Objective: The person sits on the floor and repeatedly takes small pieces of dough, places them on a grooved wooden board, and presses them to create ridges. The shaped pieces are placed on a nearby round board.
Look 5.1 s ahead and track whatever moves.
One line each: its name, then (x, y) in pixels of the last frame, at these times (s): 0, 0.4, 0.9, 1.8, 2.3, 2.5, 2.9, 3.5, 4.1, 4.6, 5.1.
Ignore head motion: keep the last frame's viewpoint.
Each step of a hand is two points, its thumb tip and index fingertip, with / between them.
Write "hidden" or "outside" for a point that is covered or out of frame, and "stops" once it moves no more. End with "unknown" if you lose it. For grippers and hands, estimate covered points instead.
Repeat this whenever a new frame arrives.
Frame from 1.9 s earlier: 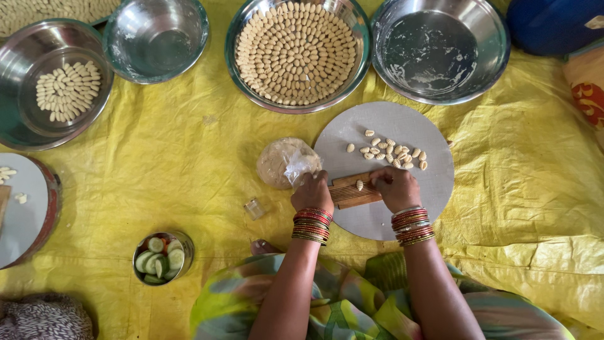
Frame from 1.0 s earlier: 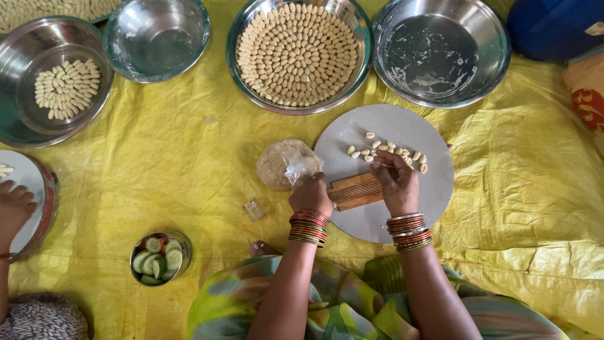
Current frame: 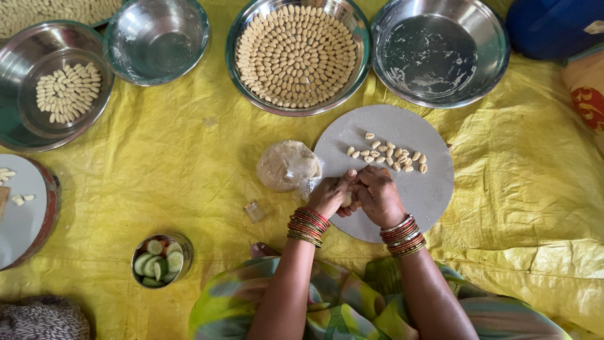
small dough piece: hidden hidden (403, 158) (402, 163) (401, 171) (396, 170) (369, 187) (355, 193) (365, 189) (374, 187) (380, 185)
left hand: (351, 169)/(358, 197) (352, 171)/(358, 182) (350, 170)/(354, 160) (337, 210)/(332, 180) (333, 195)/(332, 184) (333, 196)/(333, 184) (333, 194)/(335, 184) (335, 195)/(335, 181) (336, 200)/(334, 181) (335, 197)/(334, 179) (333, 196)/(334, 178)
right hand: (356, 187)/(355, 185) (365, 180)/(360, 173) (409, 160)/(408, 151) (404, 161)/(404, 159) (403, 161)/(398, 165) (398, 172)/(395, 167) (370, 189)/(370, 182) (356, 192)/(361, 187) (367, 189)/(372, 184) (379, 187)/(382, 181) (384, 185)/(393, 182)

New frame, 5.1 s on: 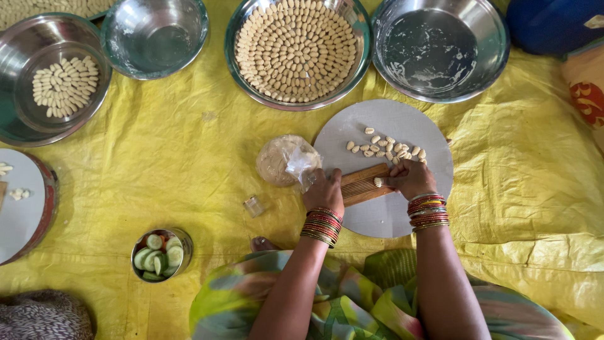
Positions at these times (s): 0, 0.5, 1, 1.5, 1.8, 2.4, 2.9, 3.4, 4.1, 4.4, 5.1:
small dough piece: (378, 181) (380, 180) (383, 181) (383, 180) (414, 165) hidden hidden hidden hidden hidden hidden
left hand: (332, 191)/(333, 174) (332, 191)/(333, 173) (333, 193)/(332, 175) (332, 191)/(333, 174) (331, 189)/(332, 173) (340, 155)/(354, 163) (351, 164)/(361, 157) (360, 167)/(358, 149) (353, 166)/(348, 146) (341, 159)/(345, 170) (336, 202)/(333, 179)
right hand: (383, 181)/(392, 178) (393, 171)/(396, 170) (385, 183)/(390, 175) (377, 185)/(384, 175) (412, 168)/(419, 163) (347, 197)/(345, 173) (359, 185)/(355, 178) (364, 177)/(360, 172) (400, 156)/(400, 152) (409, 158)/(403, 151) (415, 152)/(404, 158)

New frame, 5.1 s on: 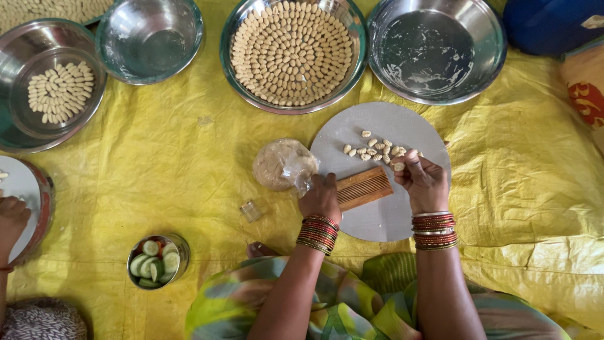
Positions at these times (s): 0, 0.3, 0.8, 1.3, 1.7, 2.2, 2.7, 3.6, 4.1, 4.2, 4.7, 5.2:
small dough piece: (398, 166) (388, 166) (385, 172) (367, 185) (353, 192) (363, 189) (373, 185) (383, 181) (384, 179) (385, 178) (401, 161) hidden
left hand: (333, 205)/(330, 181) (331, 193)/(331, 186) (334, 199)/(332, 187) (335, 201)/(332, 187) (335, 196)/(333, 186) (337, 196)/(332, 187) (336, 192)/(332, 185) (333, 200)/(330, 184) (332, 198)/(331, 184) (333, 198)/(330, 184) (334, 199)/(331, 184) (328, 157)/(352, 164)
right hand: (411, 154)/(400, 160) (390, 164)/(387, 161) (383, 169)/(380, 168) (366, 186)/(370, 180) (354, 193)/(358, 187) (363, 189)/(368, 182) (377, 184)/(380, 178) (392, 179)/(390, 176) (371, 184)/(389, 172) (373, 186)/(388, 175) (404, 163)/(407, 154) (348, 199)/(344, 174)

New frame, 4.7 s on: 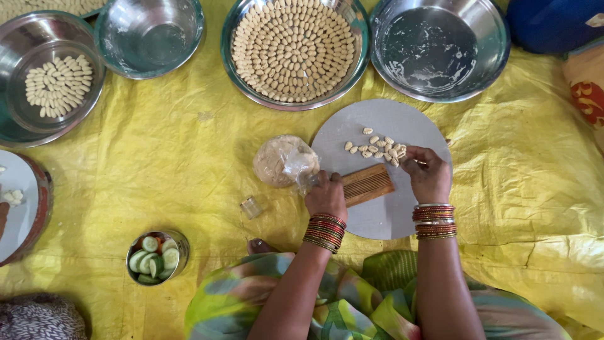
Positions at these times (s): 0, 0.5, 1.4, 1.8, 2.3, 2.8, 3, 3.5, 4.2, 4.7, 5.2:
small dough piece: hidden hidden hidden (377, 167) (404, 153) (395, 161) (390, 160) (388, 162) (364, 178) (359, 177) (389, 158)
palm-sized dough lump: hidden (340, 185) (354, 192) (352, 194) (346, 192) (340, 191) (342, 178) (353, 190) stops
left hand: (335, 197)/(332, 182) (330, 154)/(354, 161) (365, 171)/(367, 154) (364, 174)/(360, 151) (338, 184)/(347, 179) (347, 173)/(348, 170) (356, 180)/(350, 165) (361, 176)/(357, 190) (351, 165)/(362, 178) (353, 174)/(353, 179) (353, 171)/(354, 176)
right hand: (406, 161)/(409, 152) (350, 197)/(346, 172) (368, 179)/(363, 174) (384, 167)/(378, 160) (409, 154)/(408, 151) (404, 158)/(401, 155) (397, 165)/(393, 152) (395, 161)/(390, 154) (368, 177)/(363, 165) (359, 183)/(358, 171) (390, 162)/(394, 150)

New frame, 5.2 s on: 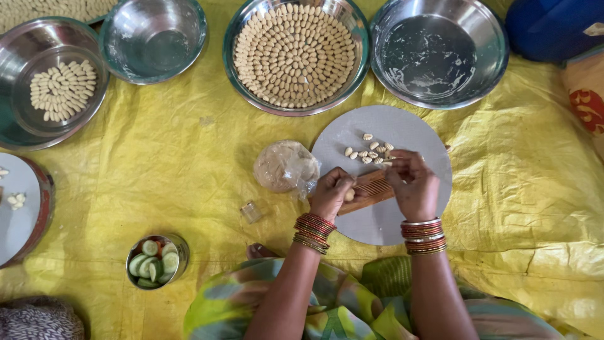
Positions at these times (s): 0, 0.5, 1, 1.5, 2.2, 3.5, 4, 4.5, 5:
small dough piece: (388, 163) (388, 164) (399, 169) (378, 180) (362, 188) (382, 180) (380, 181) (390, 176) (391, 175)
left hand: (353, 176)/(354, 181) (332, 188)/(336, 184) (355, 214)/(336, 182) (336, 197)/(337, 186) (339, 201)/(337, 186) stops
right hand: (389, 167)/(393, 155) (401, 166)/(393, 159) (401, 167)/(396, 166) (376, 179)/(375, 172) (364, 188)/(368, 180) (390, 180)/(389, 176) (373, 189)/(383, 176) (391, 181)/(394, 171) (397, 177)/(394, 170)

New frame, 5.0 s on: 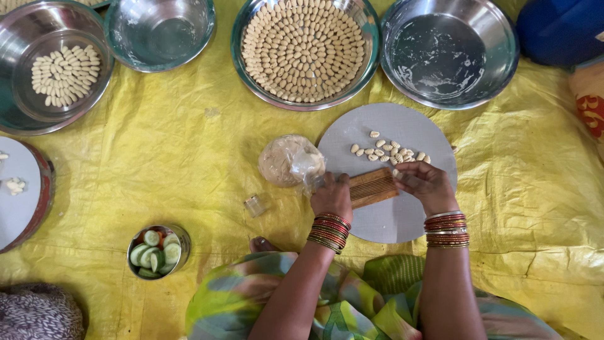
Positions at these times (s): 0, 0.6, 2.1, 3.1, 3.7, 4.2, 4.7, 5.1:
small dough piece: (396, 173) (401, 167) (363, 187) (383, 180) (388, 178) (389, 179) (380, 178) (393, 180)
right hand: (403, 176)/(399, 168) (415, 167)/(407, 162) (365, 187)/(368, 181) (387, 181)/(392, 175) (395, 177)/(396, 173) (399, 179)/(398, 177) (380, 180)/(394, 175) (403, 177)/(404, 170)

